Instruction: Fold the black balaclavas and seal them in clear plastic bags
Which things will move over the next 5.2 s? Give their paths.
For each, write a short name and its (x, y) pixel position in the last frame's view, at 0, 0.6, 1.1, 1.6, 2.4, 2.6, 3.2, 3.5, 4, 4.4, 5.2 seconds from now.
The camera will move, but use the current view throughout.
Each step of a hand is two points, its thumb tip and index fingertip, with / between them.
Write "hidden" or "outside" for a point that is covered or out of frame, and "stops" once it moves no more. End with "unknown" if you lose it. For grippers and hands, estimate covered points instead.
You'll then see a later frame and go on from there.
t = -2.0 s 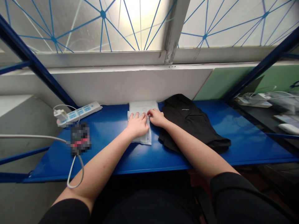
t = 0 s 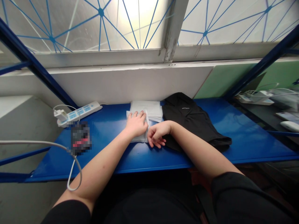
filled frosted plastic bag: (138, 127) (139, 125) (108, 118) (107, 114) stops
black balaclava with logo: (192, 121) (192, 121) (192, 121) (192, 121) (191, 122) (168, 124) (156, 129) (148, 126) (143, 126) (144, 125) (141, 126)
left hand: (146, 122)/(147, 114) (146, 123)/(138, 111) (118, 113)/(115, 110) (122, 111)/(116, 108) (136, 119)/(136, 115) (136, 119)/(136, 115) (141, 121)/(143, 117) (128, 113)/(125, 105) (166, 148)/(168, 132) (164, 137)/(161, 135) (137, 120)/(132, 120)
right hand: (154, 144)/(152, 147) (146, 120)/(146, 118) (145, 118)/(146, 117) (148, 115)/(148, 116) (168, 104)/(169, 105) (165, 96)/(161, 92) (164, 108)/(169, 106) (160, 105)/(165, 101) (151, 110)/(147, 104) (161, 105)/(161, 103) (146, 122)/(141, 113)

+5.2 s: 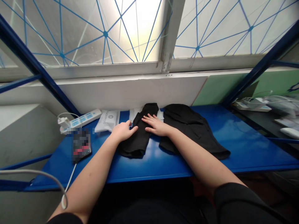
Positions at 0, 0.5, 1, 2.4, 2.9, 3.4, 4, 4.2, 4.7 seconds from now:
black balaclava with logo: (140, 133) (146, 136) (144, 135) (143, 133) (142, 134) (142, 136) (141, 130) (142, 129) (142, 128)
left hand: (137, 127)/(132, 126) (140, 127)/(136, 124) (140, 131)/(143, 121) (138, 131)/(140, 122) unknown
right hand: (145, 129)/(141, 120) (152, 116)/(156, 119) (147, 114)/(147, 118) (150, 126)/(148, 121) (149, 129)/(147, 126) (150, 125)/(147, 124) (148, 119)/(144, 118) (147, 120)/(146, 117) (148, 117)/(146, 116)

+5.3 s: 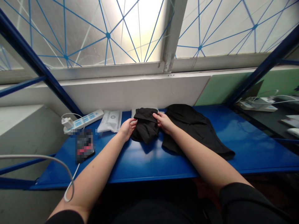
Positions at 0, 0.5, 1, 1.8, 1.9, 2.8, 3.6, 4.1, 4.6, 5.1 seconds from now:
black balaclava with logo: (146, 125) (146, 127) (149, 129) (149, 129) (149, 129) (159, 121) (156, 122) (154, 123) (160, 117) (158, 121)
stack of empty plastic bags: (146, 112) (146, 112) (146, 112) (146, 112) (146, 112) (140, 116) (136, 117) stops
left hand: (135, 120)/(137, 120) (138, 120)/(136, 116) (149, 133)/(149, 122) (148, 132)/(145, 120) (148, 132)/(145, 120) (143, 128)/(143, 122) (138, 126)/(139, 120) stops
right hand: (152, 114)/(152, 115) (152, 118)/(154, 112) (165, 117)/(170, 114) (148, 124)/(153, 123) (148, 123)/(152, 123) (164, 114)/(163, 113) (160, 115)/(161, 113) (159, 116)/(158, 113) (166, 110)/(164, 111) (161, 113)/(164, 108)

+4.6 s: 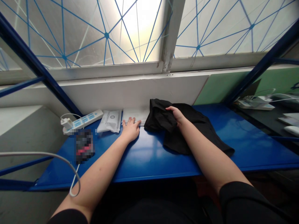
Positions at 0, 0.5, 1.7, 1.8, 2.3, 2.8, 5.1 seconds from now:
black balaclava: (195, 129) (195, 129) (195, 129) (195, 129) (195, 129) (195, 129) (152, 130)
left hand: (138, 127)/(141, 122) (139, 127)/(140, 121) (138, 127)/(136, 121) (139, 127)/(136, 120) (149, 134)/(149, 125) (148, 134)/(148, 125) unknown
right hand: (165, 110)/(163, 111) (160, 113)/(163, 107) (167, 107)/(167, 106) (169, 109)/(170, 108) (167, 115)/(172, 110) (173, 115)/(173, 112) (157, 112)/(157, 111)

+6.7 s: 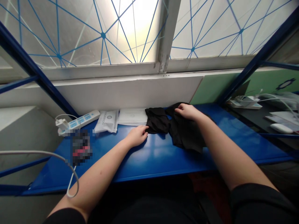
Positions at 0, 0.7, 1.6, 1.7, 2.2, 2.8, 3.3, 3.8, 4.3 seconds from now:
black balaclava with logo: (157, 121) (153, 117) (141, 124) (141, 123) (141, 127) (143, 134) (140, 135) (142, 120) (146, 121)
black balaclava: (188, 129) (190, 122) stops
left hand: (147, 133)/(150, 128) (145, 127)/(145, 124) (139, 122)/(138, 117) (138, 123)/(136, 115) (132, 118)/(136, 117) (140, 122)/(140, 122) (132, 117)/(133, 119) (138, 119)/(139, 117) (141, 120)/(140, 118)
right hand: (175, 112)/(179, 112) (155, 117)/(153, 112) (144, 122)/(143, 120) (145, 123)/(142, 118) (146, 123)/(148, 122) (142, 138)/(140, 124) (138, 140)/(136, 134) (141, 119)/(141, 115) (148, 112)/(143, 115)

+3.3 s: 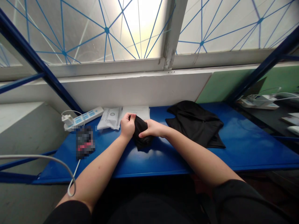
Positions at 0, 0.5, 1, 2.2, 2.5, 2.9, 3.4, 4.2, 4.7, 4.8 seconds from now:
black balaclava with logo: (142, 133) (144, 118) (148, 119) (154, 114) (148, 124) (149, 131) (149, 124) (147, 123) (152, 122) (151, 121)
frosted plastic bag: hidden hidden hidden (135, 114) (136, 113) (140, 112) (143, 109) (144, 112) (149, 113) (148, 110)
left hand: (134, 114)/(136, 117) (141, 116)/(142, 115) (143, 118)/(143, 116) (131, 119)/(132, 120) (138, 123)/(140, 125) (135, 117)/(136, 119) (136, 123)/(138, 121) (136, 121)/(138, 119) (146, 124)/(148, 124) (143, 122)/(145, 121)
right hand: (140, 138)/(138, 132) (144, 117)/(144, 112) (151, 110)/(146, 113) (155, 109)/(154, 108) (148, 119)/(145, 117) (146, 128)/(142, 121) (149, 115)/(148, 114) (146, 118)/(146, 117) (150, 114)/(150, 113) (150, 113)/(149, 113)

